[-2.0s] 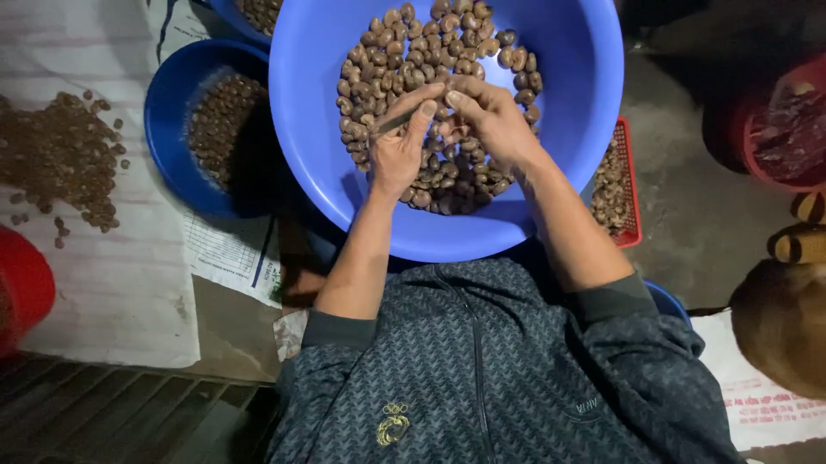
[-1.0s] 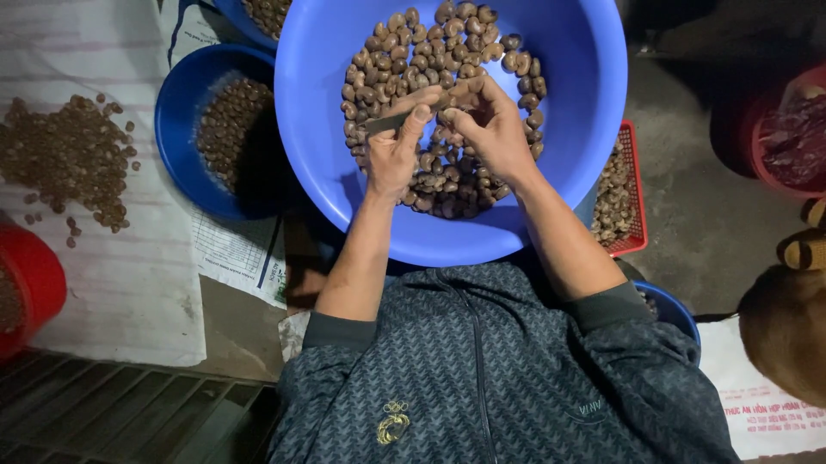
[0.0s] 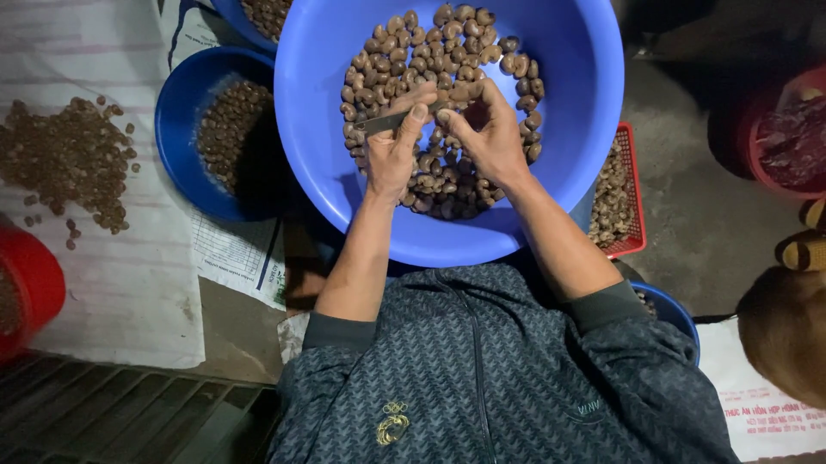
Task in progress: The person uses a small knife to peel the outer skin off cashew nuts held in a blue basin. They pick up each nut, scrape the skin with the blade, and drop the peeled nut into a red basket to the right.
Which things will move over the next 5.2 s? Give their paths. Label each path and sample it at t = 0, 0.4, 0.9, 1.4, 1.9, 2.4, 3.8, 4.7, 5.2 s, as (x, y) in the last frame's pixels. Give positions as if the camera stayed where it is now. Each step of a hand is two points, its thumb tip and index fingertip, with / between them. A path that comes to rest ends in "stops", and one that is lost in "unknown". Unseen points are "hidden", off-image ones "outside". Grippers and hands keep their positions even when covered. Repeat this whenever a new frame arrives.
cashew nut: (443, 104) (444, 102) (447, 102) (448, 108) (447, 108) (448, 103) (455, 95) (447, 104) (663, 120)
right hand: (442, 115)/(453, 101) (445, 114)/(456, 102) (442, 119)/(451, 89) (439, 124)/(452, 91) (436, 125)/(449, 95) (452, 112)/(453, 96) (459, 110)/(459, 80) (454, 122)/(448, 88) (669, 129)/(685, 106)

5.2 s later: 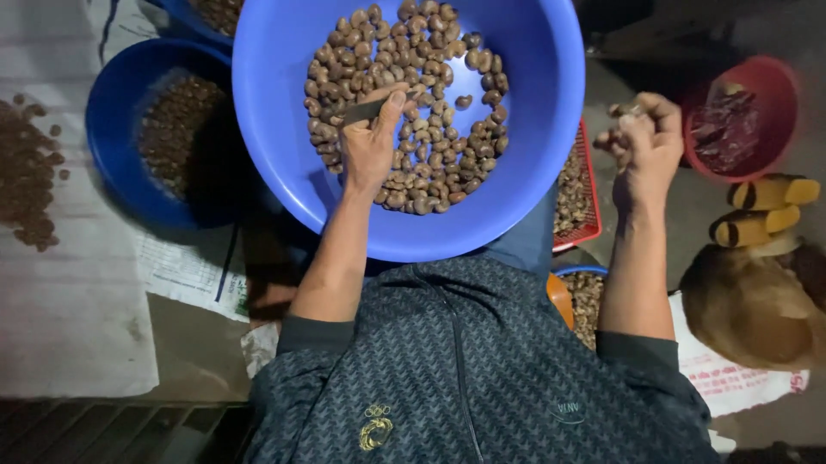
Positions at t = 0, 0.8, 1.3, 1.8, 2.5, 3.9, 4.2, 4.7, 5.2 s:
small knife: (365, 111) (380, 113) (385, 117) (382, 117) (370, 121) (351, 112) (364, 117) stops
cashew nut: hidden hidden (460, 53) (425, 94) (421, 101) (414, 103) (419, 103) (418, 110) (415, 113)
left hand: (400, 100)/(404, 89) (405, 111)/(407, 99) (407, 113)/(410, 106) (407, 107)/(409, 94) (399, 106)/(415, 96) (379, 98)/(394, 88) (390, 104)/(408, 96) (395, 105)/(411, 102) (389, 103)/(404, 95)
right hand: (631, 120)/(644, 99) (595, 100)/(606, 75) (454, 80)/(441, 54) (435, 89)/(434, 84) (422, 112)/(423, 105) (421, 116)/(415, 102) (421, 112)/(422, 100) (415, 118)/(420, 88) (412, 127)/(418, 92)

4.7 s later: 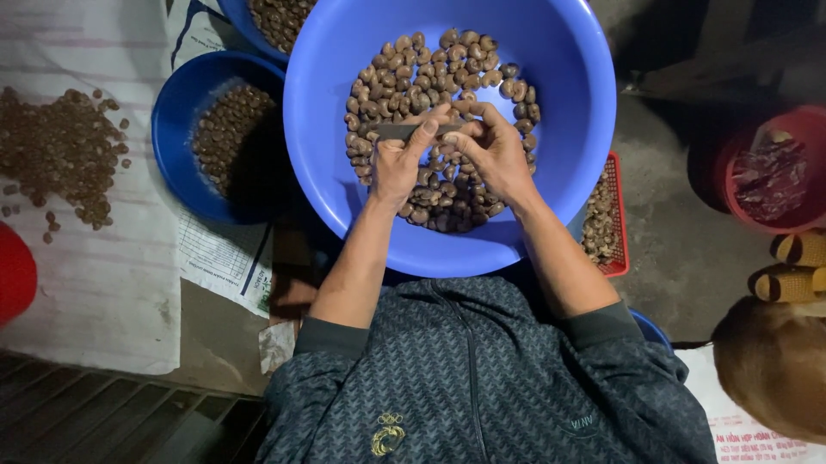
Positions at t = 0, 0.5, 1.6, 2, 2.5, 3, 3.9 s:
right hand: (448, 136)/(455, 109) (444, 145)/(453, 113) (469, 126)/(467, 107) (469, 128)/(459, 107) (465, 129)/(456, 102) (447, 136)/(454, 114) (456, 129)/(456, 106)

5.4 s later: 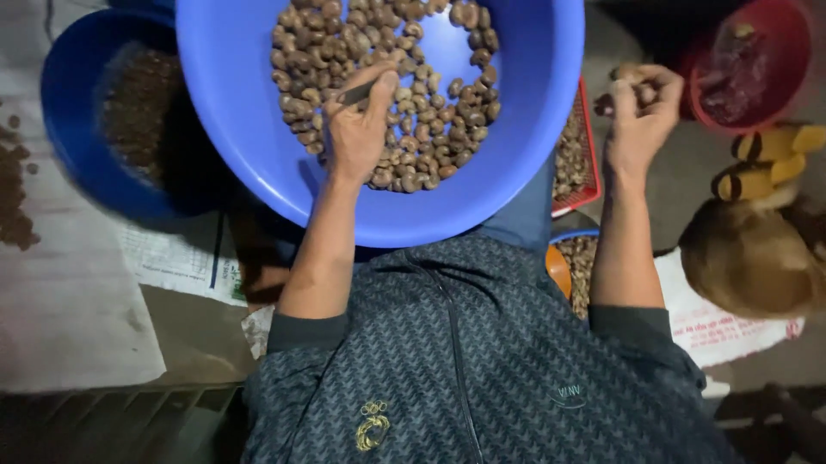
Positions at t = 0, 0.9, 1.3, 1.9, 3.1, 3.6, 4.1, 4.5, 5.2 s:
small knife: (357, 93) (367, 99) (364, 104) (326, 96) (339, 96) (325, 94) (315, 95) (321, 97) (330, 97)
cashew nut: hidden hidden (481, 43) (383, 70) (396, 76) (383, 77) (387, 73) (391, 68) (387, 77)
left hand: (390, 79)/(393, 67) (386, 89)/(383, 65) (373, 85)/(376, 60) (352, 80)/(366, 55) (368, 78)/(383, 71) (352, 77)/(367, 64) (350, 75)/(366, 63) (359, 83)/(373, 70) (360, 79)/(371, 64)
right hand: (623, 84)/(639, 73) (502, 66)/(488, 21) (476, 61)/(477, 55) (390, 83)/(380, 52) (396, 92)/(389, 62) (388, 98)/(385, 61) (394, 89)/(387, 61) (397, 79)/(388, 60) (387, 95)/(386, 57)

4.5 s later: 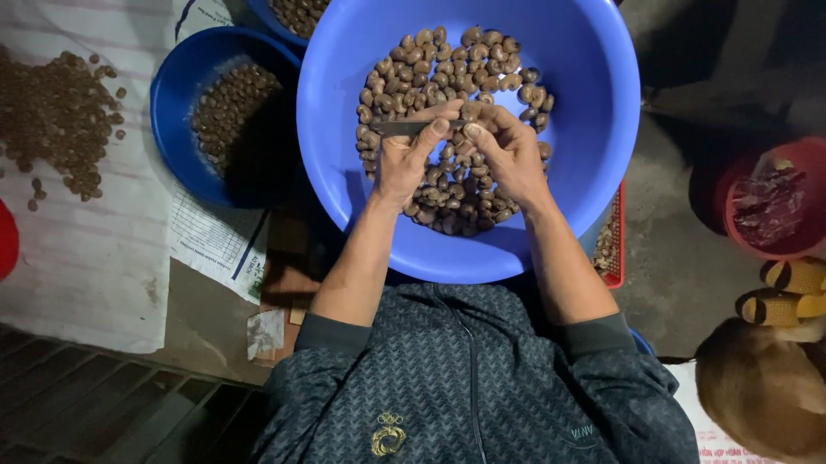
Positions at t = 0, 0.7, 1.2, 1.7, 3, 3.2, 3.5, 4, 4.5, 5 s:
cashew nut: (467, 117) (461, 124) (468, 125) (470, 115) (476, 107) (473, 106) (470, 115) (463, 121) (469, 120) (653, 185)
right hand: (471, 127)/(465, 110) (457, 138)/(465, 108) (464, 135)/(463, 111) (472, 128)/(459, 114) (483, 122)/(474, 101) (480, 122)/(469, 101) (480, 126)/(466, 102) (472, 133)/(462, 101) (474, 127)/(464, 101) (655, 182)/(669, 166)

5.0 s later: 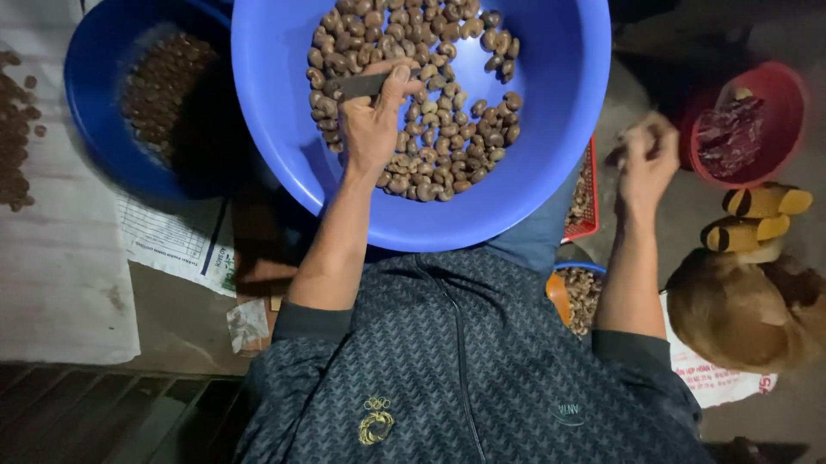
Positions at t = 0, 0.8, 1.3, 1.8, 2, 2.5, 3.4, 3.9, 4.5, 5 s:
small knife: (363, 85) (379, 91) (394, 100) (376, 95) (375, 96) (380, 101) (371, 96) stops
cashew nut: hidden hidden (499, 91) (438, 82) (436, 85) (437, 86) (431, 80) (432, 78) (428, 87) (429, 90)
left hand: (401, 74)/(410, 62) (410, 84)/(415, 71) (416, 94)/(419, 81) (415, 82)/(419, 65) (418, 86)/(424, 70) (424, 90)/(431, 80) (411, 85)/(421, 78) (412, 86)/(422, 78) (406, 80)/(413, 72) (405, 80)/(413, 73)
right hand: (632, 134)/(645, 116) (513, 101)/(507, 65) (502, 115)/(501, 97) (437, 88)/(435, 61) (433, 100)/(428, 50) (439, 97)/(437, 58) (436, 93)/(431, 54) (436, 91)/(430, 64) (436, 98)/(427, 72) (438, 101)/(424, 73)

